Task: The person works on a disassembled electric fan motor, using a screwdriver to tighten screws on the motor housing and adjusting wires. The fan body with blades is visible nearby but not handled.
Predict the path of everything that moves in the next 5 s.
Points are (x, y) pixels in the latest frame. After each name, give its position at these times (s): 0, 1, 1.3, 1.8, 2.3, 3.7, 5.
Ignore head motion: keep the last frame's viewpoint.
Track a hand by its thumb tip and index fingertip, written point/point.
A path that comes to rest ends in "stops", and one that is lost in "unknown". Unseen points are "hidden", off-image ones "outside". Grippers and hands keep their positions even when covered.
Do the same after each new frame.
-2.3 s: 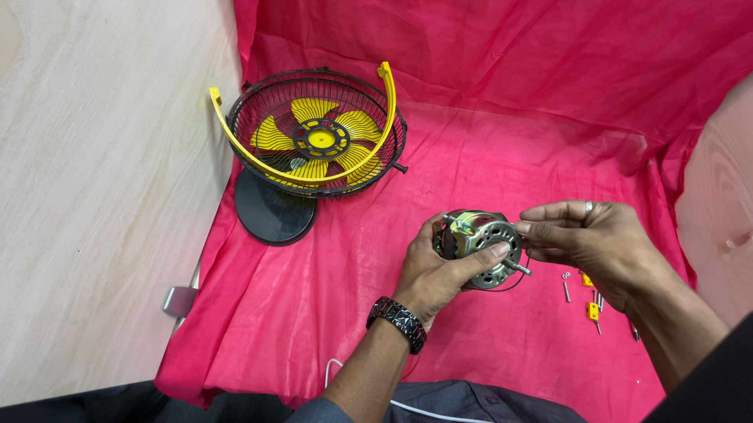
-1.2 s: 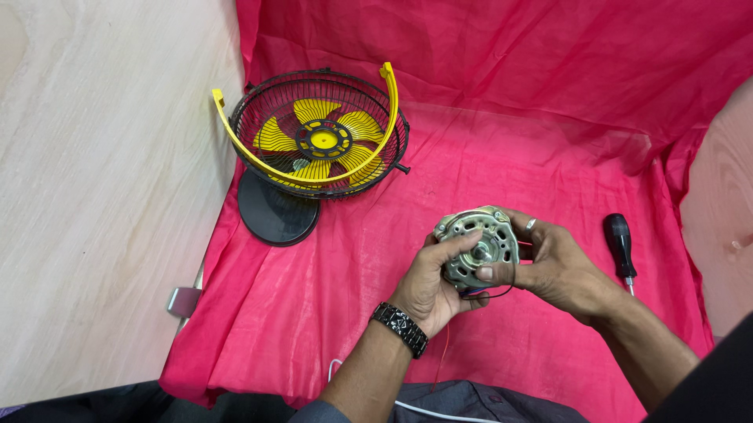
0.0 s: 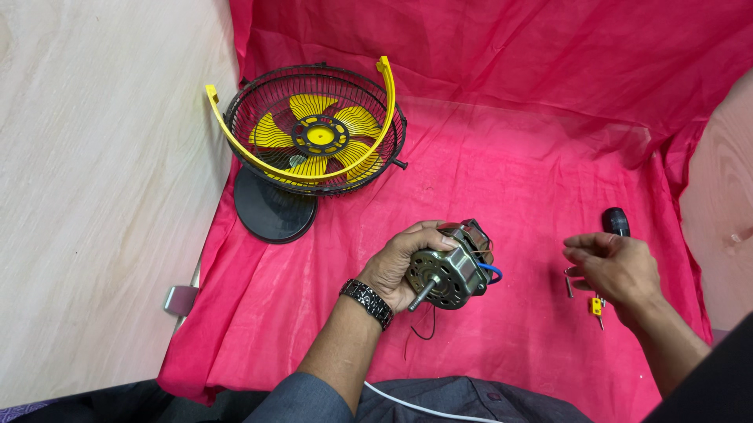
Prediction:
metal fan motor with wires: (451, 266) (443, 277) (435, 274) (446, 284) (448, 284) (453, 280) (460, 265)
small metal nut: hidden hidden (526, 246) (471, 260) (472, 261) (475, 256) (486, 258)
left hand: (446, 240)/(475, 237) (440, 278)/(449, 244) (432, 268)/(440, 236) (454, 282)/(458, 250) (457, 282)/(459, 249) (466, 290)/(465, 252) (478, 288)/(464, 248)
right hand: (568, 246)/(563, 243) (566, 265)/(581, 268) (531, 241)/(528, 241) (479, 262)/(472, 257) (481, 261)/(470, 256) (479, 258)/(472, 253) (499, 255)/(491, 248)

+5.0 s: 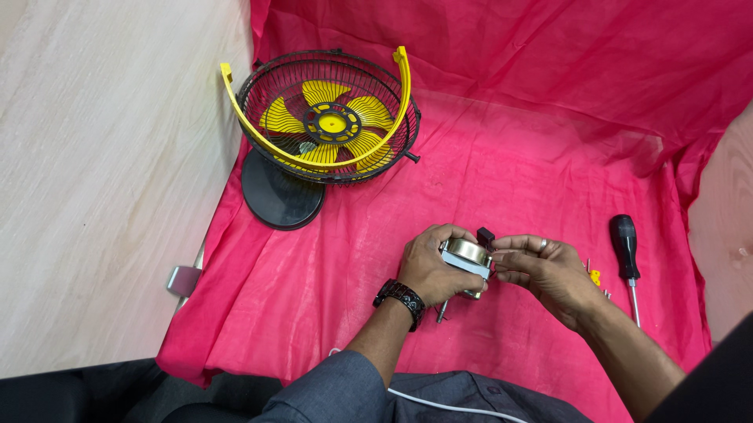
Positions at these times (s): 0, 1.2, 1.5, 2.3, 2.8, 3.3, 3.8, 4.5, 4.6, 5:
right hand: (504, 255)/(496, 247) (502, 253)/(485, 245) stops

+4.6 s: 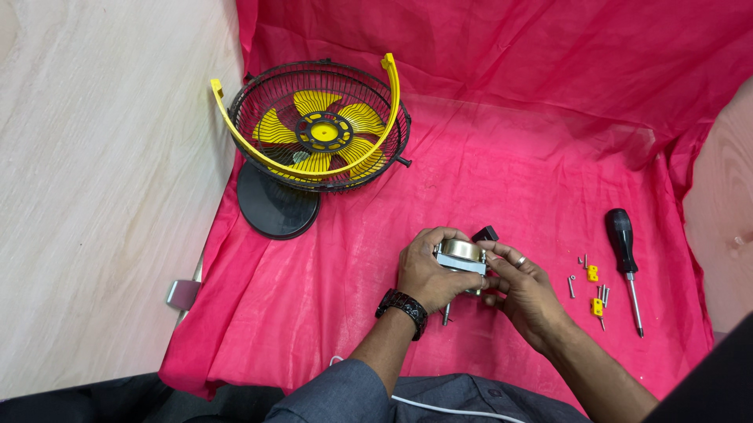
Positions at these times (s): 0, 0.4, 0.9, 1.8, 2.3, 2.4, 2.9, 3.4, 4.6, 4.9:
right hand: (490, 254)/(477, 247) (488, 254)/(478, 248) (490, 257)/(478, 250) (485, 255)/(474, 250) (478, 255)/(474, 251) (490, 252)/(478, 249) (486, 254)/(479, 246) (475, 260)/(483, 271) (477, 267)/(492, 272) (476, 262)/(487, 268)

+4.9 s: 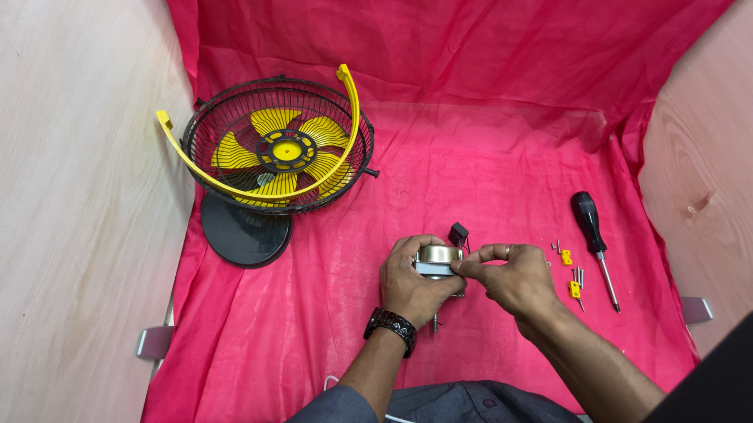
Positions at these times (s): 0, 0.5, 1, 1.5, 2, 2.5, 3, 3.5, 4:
metal fan motor with wires: (439, 267) (440, 266) (441, 266) (443, 266) (451, 245) (459, 247) (484, 222) (501, 218) (492, 217)
black-handled screwdriver: (595, 242) (595, 242) (595, 242) (601, 243) (607, 213) (545, 248) (540, 286) (515, 308) (504, 297)
left hand: (462, 281)/(440, 249) (458, 281)/(440, 248) (461, 285)/(435, 239) (448, 292)/(450, 232) (467, 234)/(432, 204) (467, 228)/(442, 211) (515, 235)/(473, 182) (533, 244)/(482, 168) (520, 232)/(473, 176)
right hand: (456, 265)/(468, 269) (502, 255)/(502, 261) (587, 249)/(614, 235) (590, 244)/(610, 236) (599, 210)/(611, 205) (547, 231)/(545, 228) (541, 224)/(525, 238) (553, 211)/(502, 208) (540, 203)/(493, 217)

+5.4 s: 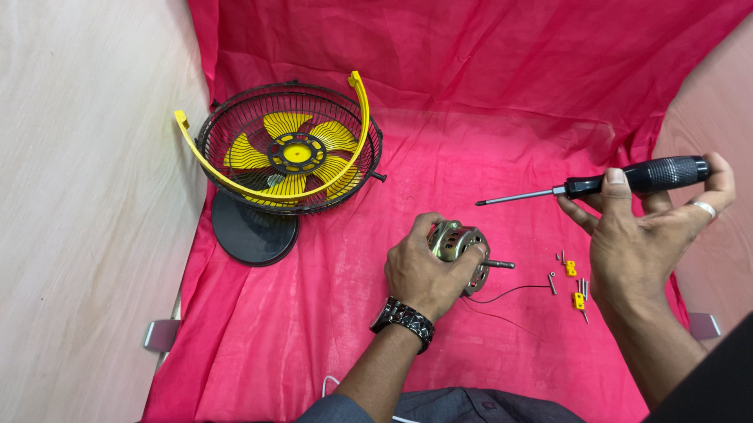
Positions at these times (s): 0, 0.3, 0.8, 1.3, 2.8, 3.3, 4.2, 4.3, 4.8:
metal fan motor with wires: (460, 255) (461, 243) (456, 242) (455, 243) (444, 249) (444, 251) (444, 257) stops
black-handled screwdriver: (594, 184) (586, 198) (569, 214) (566, 227) (541, 223) (540, 221) (533, 209) (541, 202) (586, 207)
left hand: (479, 250)/(445, 224) (484, 242)/(449, 216) (478, 237)/(440, 213) (475, 238)/(439, 216) (463, 239)/(430, 226) (461, 239)/(425, 226) (461, 247)/(425, 232) (464, 252)/(429, 232) (466, 245)/(427, 228)
right hand: (613, 175)/(709, 150) (598, 176)/(700, 155) (582, 179)/(678, 161) (584, 187)/(680, 173) (597, 185)/(641, 167) (585, 173)/(632, 162) (568, 168)/(618, 159) (580, 160)/(627, 151) (632, 172)/(663, 171)

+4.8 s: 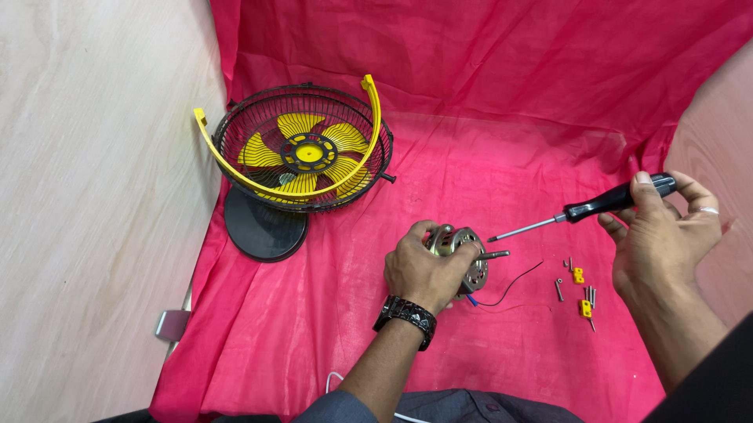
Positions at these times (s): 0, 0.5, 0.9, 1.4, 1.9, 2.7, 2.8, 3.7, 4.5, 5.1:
metal fan motor with wires: (456, 257) (456, 259) (454, 259) (453, 257) (448, 255) (446, 257) (446, 258) (434, 261) stops
black-handled screwdriver: (592, 207) (582, 229) (583, 231) (620, 237) (639, 254) stops
left hand: (474, 247)/(436, 230) (474, 247)/(432, 229) (475, 247)/(433, 229) (469, 241)/(435, 228) (466, 238)/(427, 233) (460, 236)/(427, 237) (459, 238)/(427, 238) (444, 241)/(419, 238) (438, 250)/(422, 249) (440, 245)/(424, 241)
right hand: (641, 178)/(672, 179) (622, 194)/(651, 189) (623, 196)/(650, 190) (657, 187)/(663, 192) (618, 214)/(633, 204) (584, 236)/(604, 222) (562, 250)/(575, 233) (488, 307)/(506, 282) (491, 309)/(508, 283) (487, 305)/(505, 288)

